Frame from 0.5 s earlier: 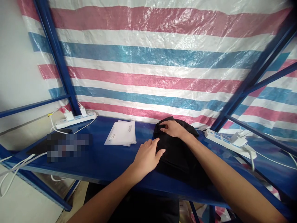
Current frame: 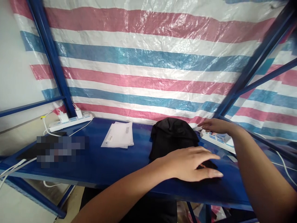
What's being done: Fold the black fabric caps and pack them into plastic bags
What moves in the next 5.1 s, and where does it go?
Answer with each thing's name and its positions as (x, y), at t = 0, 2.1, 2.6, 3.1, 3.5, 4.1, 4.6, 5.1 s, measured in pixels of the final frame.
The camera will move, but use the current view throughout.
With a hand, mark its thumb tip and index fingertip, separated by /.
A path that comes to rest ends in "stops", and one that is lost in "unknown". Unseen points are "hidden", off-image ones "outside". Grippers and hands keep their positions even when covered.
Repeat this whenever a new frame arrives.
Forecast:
right hand: (200, 128)/(196, 128) (159, 125)/(159, 123) (159, 125)/(159, 123) (159, 125)/(159, 124) (159, 125)/(160, 124) (159, 125)/(160, 124) (159, 125)/(160, 124) (159, 125)/(161, 122)

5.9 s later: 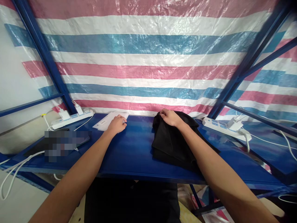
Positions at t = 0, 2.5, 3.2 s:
black fabric cap: (171, 138) hidden (145, 136)
left hand: (125, 125)/(127, 123) (121, 119)/(122, 117) (131, 119)/(132, 118)

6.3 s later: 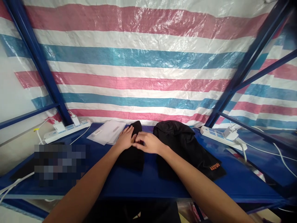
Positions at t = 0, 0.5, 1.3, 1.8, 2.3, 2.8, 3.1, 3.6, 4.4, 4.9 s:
black fabric cap: (132, 152) (131, 146) (138, 135) (137, 135) (137, 134) (137, 135) (136, 133) (137, 134) (138, 136) (139, 137)
left hand: (135, 135)/(134, 128) (137, 134)/(139, 133) (135, 139)/(134, 134) (138, 146)/(138, 141) (135, 135)/(133, 135) (135, 143)/(134, 136) (135, 140)/(134, 137) (134, 133)/(130, 137) (137, 140)/(137, 135) (137, 139)/(137, 137)
right hand: (134, 147)/(136, 144) (145, 157)/(140, 153) (144, 137)/(142, 132) (142, 143)/(140, 140) (140, 137)/(143, 135) (142, 143)/(140, 137) (142, 139)/(142, 137) (143, 133)/(143, 133) (141, 140)/(140, 137) (141, 144)/(138, 135)

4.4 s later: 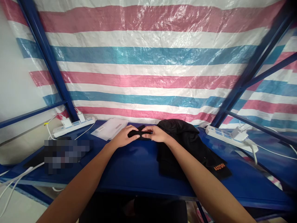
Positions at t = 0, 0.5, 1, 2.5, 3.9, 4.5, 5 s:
black fabric cap: (140, 133) (140, 134) (141, 135) (136, 128) (144, 128) stops
left hand: (138, 136)/(139, 132) (139, 135)/(138, 133) (140, 140)/(141, 130) (130, 122)/(132, 123) (116, 126)/(117, 127) (128, 126)/(123, 126) (127, 125)/(126, 123)
right hand: (142, 136)/(141, 134) (142, 141)/(140, 132) (142, 132)/(142, 132) (142, 134)/(136, 127) (146, 130)/(144, 123) (146, 128)/(144, 121) (145, 129)/(142, 123)

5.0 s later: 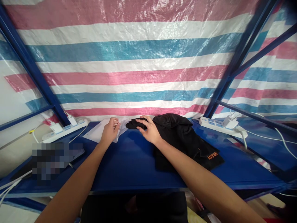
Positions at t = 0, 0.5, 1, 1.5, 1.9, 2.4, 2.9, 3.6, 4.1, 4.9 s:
black fabric cap: (137, 124) (141, 118) (132, 125) (134, 124) (137, 125) (136, 124) (136, 128) (135, 127) (136, 128) (139, 125)
translucent plastic bag: (119, 128) (117, 125) (123, 124) (125, 121) (131, 119) (134, 122) (134, 124) (133, 124) (133, 126) (136, 125)
left hand: (120, 124)/(119, 122) (119, 127)/(120, 121) (126, 132)/(125, 120) (128, 131)/(129, 118) (132, 132)/(135, 117) (129, 133)/(137, 118) (130, 137)/(143, 122) (131, 134)/(147, 126) (128, 133)/(141, 123) (132, 130)/(135, 122)
right hand: (139, 127)/(135, 120) (143, 121)/(142, 114) (135, 134)/(129, 129) (138, 130)/(130, 127) (134, 130)/(133, 120) (136, 127)/(139, 118) (139, 124)/(143, 116) (144, 126)/(142, 118) (138, 133)/(137, 118) (144, 124)/(146, 118)

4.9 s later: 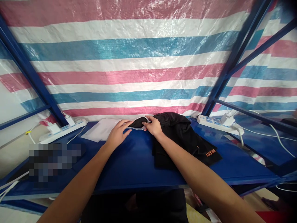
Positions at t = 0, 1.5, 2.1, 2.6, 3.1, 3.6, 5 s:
black fabric cap: (138, 124) (132, 126) (131, 125) (131, 125) (112, 115) hidden (71, 130)
black fabric cap: (179, 136) (179, 136) (179, 136) (179, 136) (179, 136) (179, 136) (162, 140)
translucent plastic bag: (135, 125) (131, 124) (131, 123) (131, 124) (111, 115) hidden (70, 129)
left hand: (131, 129)/(134, 121) (130, 126)/(130, 124) (120, 118)/(118, 117) (119, 119)/(114, 115) (101, 112)/(100, 114) unknown
right hand: (143, 123)/(145, 117) (135, 126)/(133, 126) (142, 119)/(140, 119) (145, 118)/(145, 120) (144, 117)/(145, 117) (143, 118)/(144, 118) (146, 115)/(146, 118)

